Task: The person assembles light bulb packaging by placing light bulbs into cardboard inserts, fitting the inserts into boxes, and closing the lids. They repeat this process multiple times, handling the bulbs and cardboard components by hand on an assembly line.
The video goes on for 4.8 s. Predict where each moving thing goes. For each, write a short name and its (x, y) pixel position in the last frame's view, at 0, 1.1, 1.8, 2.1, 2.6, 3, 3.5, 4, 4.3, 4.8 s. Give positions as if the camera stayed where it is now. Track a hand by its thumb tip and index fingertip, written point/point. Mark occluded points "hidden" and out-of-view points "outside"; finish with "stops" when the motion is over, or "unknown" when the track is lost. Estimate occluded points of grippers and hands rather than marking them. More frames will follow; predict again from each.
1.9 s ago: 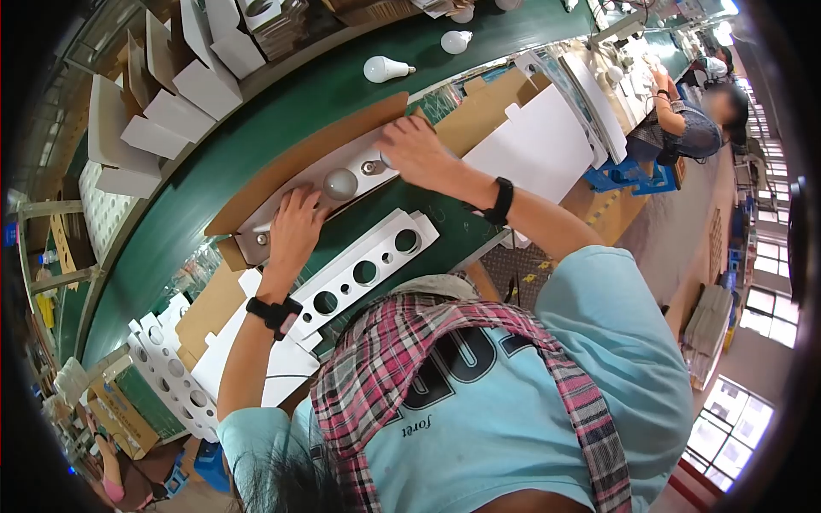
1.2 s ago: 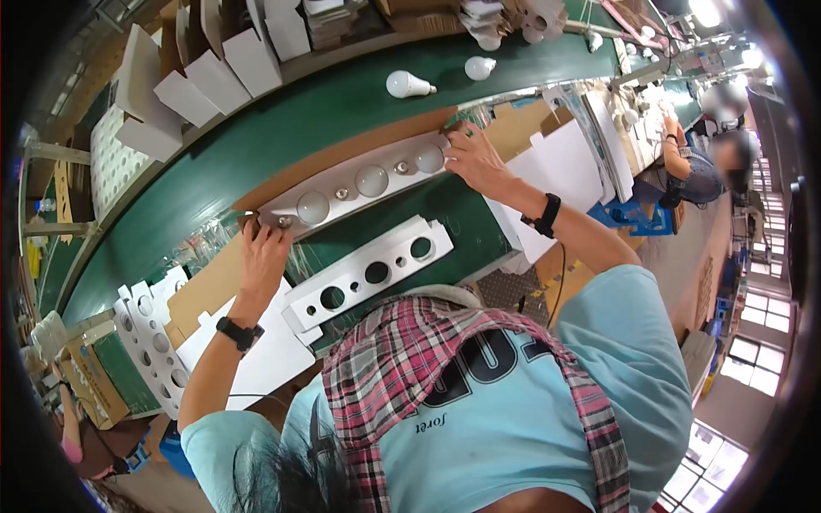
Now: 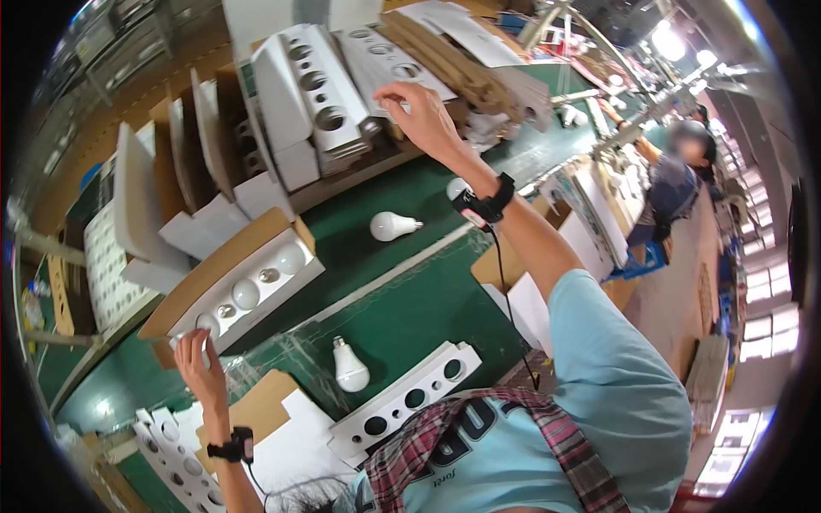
long white cardboard bulb box: (239, 290) (157, 379) stops
long white cardboard bulb box: (253, 160) (399, 97) (383, 346) (389, 346) (400, 356) (391, 358) (391, 358) (381, 348) (382, 353) (396, 349)
white light bulb: (458, 190) (458, 190) (458, 190) (458, 190) (404, 218) (422, 195) (422, 352) (375, 365) (362, 364) (357, 368)
left hand: (206, 343)/(204, 333) (260, 356)/(222, 324) (282, 397)/(274, 378) (277, 400)/(275, 381) (285, 403)/(283, 388) (271, 392)/(271, 375) (391, 393)/(389, 361) (315, 414)/(280, 388) (306, 413)/(279, 388) (265, 304)/(238, 300)
right hand: (384, 102)/(380, 97) (595, 97)/(579, 74) (458, 292)/(449, 286) (484, 274)/(468, 272) (416, 236)/(395, 204) (431, 189)/(423, 184) (464, 383)/(416, 355) (368, 385)/(371, 370) (354, 389)/(374, 365) (341, 391)/(338, 353)

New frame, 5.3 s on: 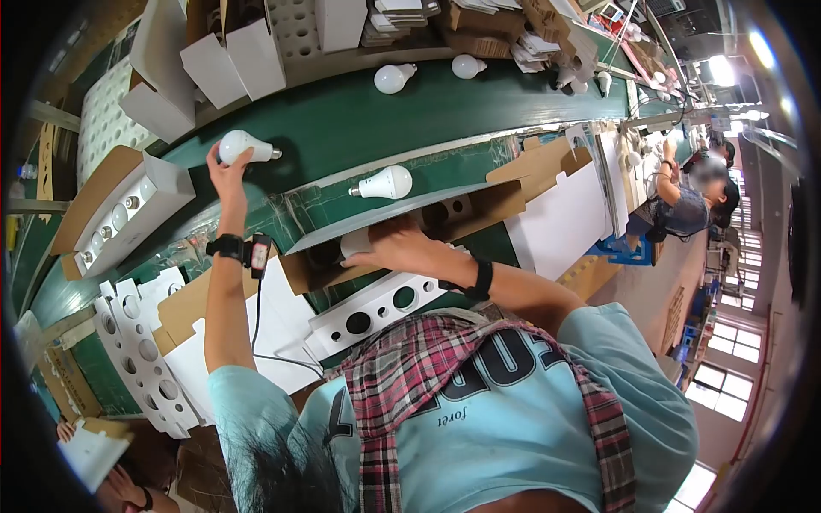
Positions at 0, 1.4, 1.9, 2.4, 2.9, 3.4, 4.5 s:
white light bulb: (357, 244) (445, 217) (434, 225) (442, 221) stops
white light bulb: (245, 147) (373, 238) (386, 239) stops
white light bulb: (393, 78) (393, 78) (393, 78) (344, 85) (429, 79) (561, 220) hidden
left hand: (247, 147)/(223, 140) (368, 271)/(371, 237) (380, 287)/(397, 246) (337, 110)/(336, 76) (404, 82)/(402, 99) (453, 281)/(460, 244) (349, 118)/(350, 102)
right hand: (351, 265)/(367, 230) (431, 218)/(431, 189) (425, 236)/(424, 194) (469, 222)/(470, 198) (502, 224)/(503, 162) (559, 236)/(557, 198) (480, 217)/(498, 196)

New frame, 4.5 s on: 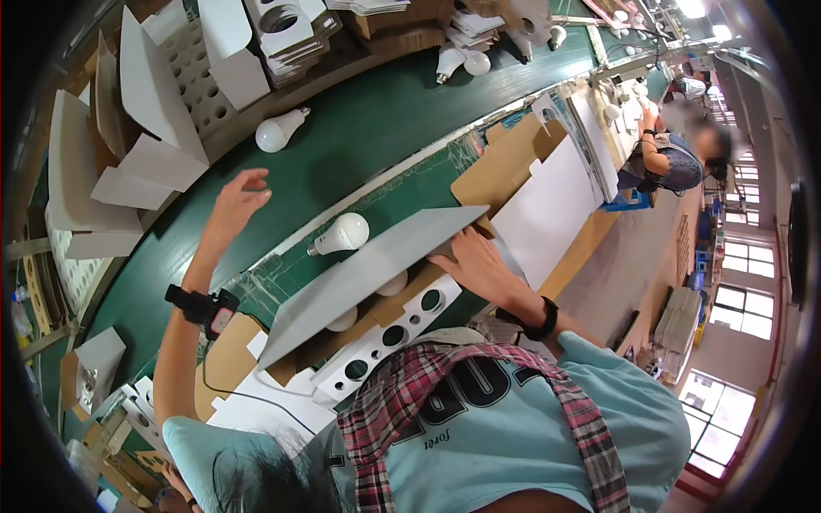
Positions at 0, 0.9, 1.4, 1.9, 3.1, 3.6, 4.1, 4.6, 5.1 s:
white cardboard insert with holes: (393, 335) (393, 335) (393, 335) (393, 335) (393, 335) (395, 334) (406, 332) (427, 293) (534, 288)
white light bulb: (278, 130) (235, 194) (380, 405) (389, 334) (365, 297) stops
white light bulb: (449, 62) (449, 62) (449, 62) (449, 62) (449, 62) (376, 104) (550, 322) (561, 465) (546, 450)
left hand: (267, 195)/(265, 172) (197, 202)/(231, 188) (310, 357)/(380, 354) (346, 347)/(343, 317) (336, 399)/(332, 371) (342, 407)/(340, 379) (358, 415)/(358, 404) (426, 440)/(417, 413) (452, 422)/(461, 418)
right hand: (434, 261)/(452, 229) (450, 279)/(424, 239) (432, 380)/(411, 367) (423, 318)/(414, 308) (354, 141)/(343, 127) (390, 114)/(378, 94) (556, 277)/(497, 268) (524, 400)/(486, 407) (471, 371)/(461, 412)

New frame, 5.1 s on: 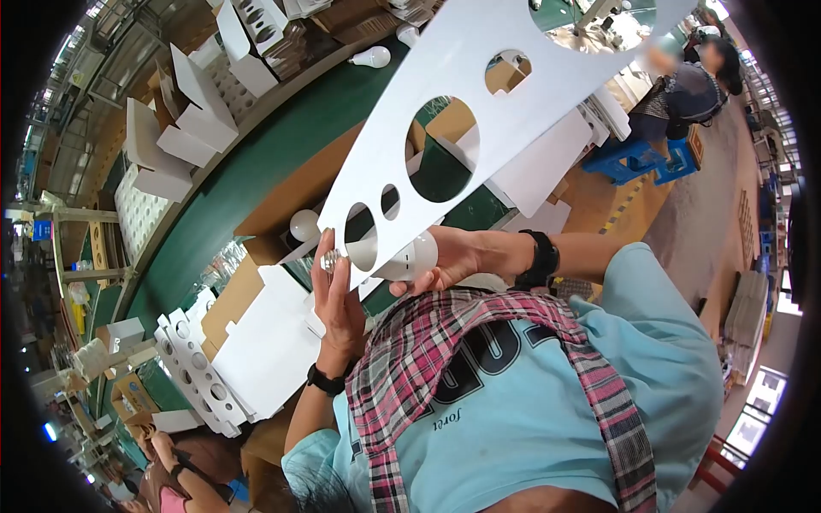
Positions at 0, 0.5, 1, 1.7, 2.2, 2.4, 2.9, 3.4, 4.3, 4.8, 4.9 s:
white cardboard insert with holes: (444, 147) (236, 89) (225, 107) (436, 170) (439, 216) (443, 214) (445, 216) (371, 174) (348, 181) (350, 187) (355, 186)
white light bulb: (395, 258) (328, 164) (276, 172) (388, 254) (390, 275) (393, 274) (348, 257) (295, 236) hidden hidden hidden
white light bulb: (372, 58) (372, 58) (350, 75) (465, 146) (459, 203) (463, 200) (465, 205) (405, 157) (375, 166) stops
left hand: (358, 275)/(346, 249) (264, 210)/(264, 191) (232, 205)/(237, 214) (355, 275)/(358, 252) (381, 277)/(383, 265) (386, 276)/(388, 263) (386, 275)/(388, 263) (282, 256)/(280, 242) (280, 246)/(281, 236) (278, 246)/(284, 237) (281, 240)/(287, 231)
right hand: (388, 231)/(371, 269) (325, 149)/(332, 194) (355, 87)/(358, 69) (460, 173)/(448, 141) (456, 219)/(452, 191) (461, 214)/(458, 190) (469, 206)/(465, 192) (409, 163)/(404, 151) (376, 168)/(373, 160) stops

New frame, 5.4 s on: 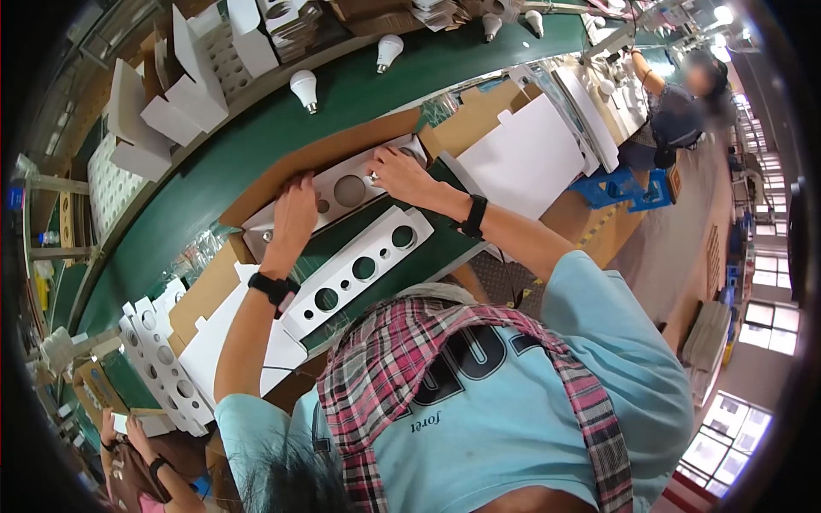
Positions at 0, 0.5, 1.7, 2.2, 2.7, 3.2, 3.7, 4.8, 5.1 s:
long white cardboard bulb box: (333, 186) (333, 186) (329, 193) (217, 161) (135, 219) (99, 245) stops
long white cardboard bulb box: (136, 124) (136, 124) (136, 124) (136, 124) (136, 124) (133, 126) (102, 157) (280, 175) (285, 169)
white cardboard insert with holes: (349, 190) (355, 184) (338, 185) (211, 160) (135, 215) (91, 245) stops
white light bulb: (349, 191) (349, 191) (349, 192) (256, 169) (153, 228) (135, 250) (135, 250) (135, 250) hidden
white light bulb: (296, 223) (296, 223) (297, 224) (200, 207) (134, 260) (120, 277) (120, 277) (120, 277) hidden
white light bulb: hidden hidden (397, 161) (304, 129) (167, 191) (146, 178) (146, 178) hidden hidden
white light bulb: (326, 206) (326, 206) (322, 209) (229, 187) (143, 244) (127, 264) (127, 264) (127, 264) hidden
white light bulb: (267, 236) hidden (271, 241) (176, 224) (124, 276) (116, 285) (109, 295) (109, 295) hidden
white light bulb: (373, 177) (375, 179) (377, 177) (293, 148) (164, 212) (142, 233) (142, 233) (142, 233) hidden
white light bulb: (304, 88) (304, 88) (304, 88) (304, 88) (304, 88) (304, 88) (199, 109) (331, 223) (333, 187)
white light bulb: hidden hidden (313, 162) (313, 162) (313, 162) (313, 162) (313, 162) (343, 203) (344, 200)
left hand: (314, 197)/(308, 178) (321, 185)/(314, 174) (271, 265)/(274, 256) (168, 250)/(169, 244) (118, 289)/(116, 279) (100, 135)/(115, 106) (52, 155)/(53, 141) (300, 107)/(292, 100) (241, 179)/(217, 144)
right hand: (376, 184)/(372, 173) (377, 184)/(370, 173) (423, 177)/(416, 168) (344, 142)/(336, 141) (178, 193)/(178, 194) (259, 163)/(268, 137) (241, 158)/(221, 149) (352, 214)/(350, 195) (368, 203)/(356, 190)

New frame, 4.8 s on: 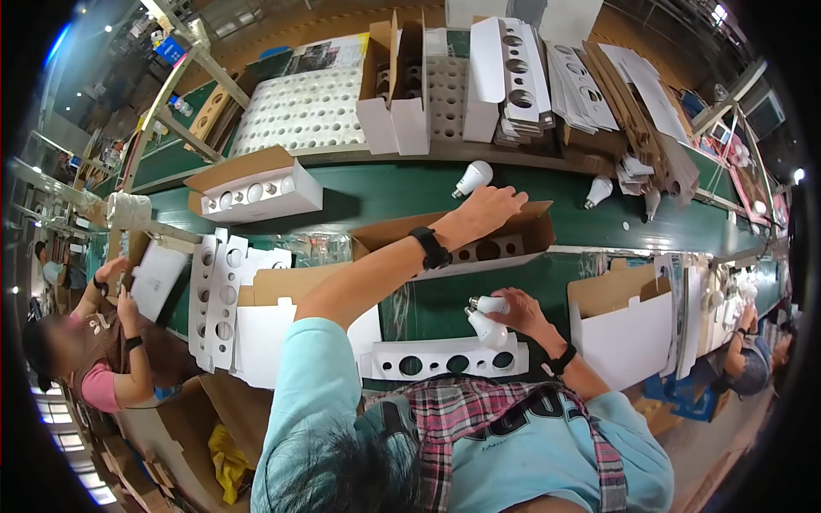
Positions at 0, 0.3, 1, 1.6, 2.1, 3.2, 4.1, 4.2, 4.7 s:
long white cardboard bulb box: (452, 244) (468, 251) (480, 265) (506, 278) (505, 277) (514, 262) stops
white light bulb: (489, 330) (511, 315) (496, 277) (487, 277) (468, 275) (531, 291) (521, 270) (525, 271) (526, 276)
left hand: (515, 214)/(511, 202) (442, 246)/(441, 204) (406, 257)/(414, 252) (434, 257)/(441, 252) (433, 258)/(438, 250) (491, 303)/(522, 265) (475, 294)/(491, 287) stops
right hand: (490, 316)/(495, 299) (513, 322)/(505, 300) (508, 305)/(493, 261) (492, 294)/(486, 266) (460, 285)/(470, 260) (549, 314)/(540, 261) (516, 282)/(525, 263) (526, 284)/(537, 273) (537, 191)/(520, 167)

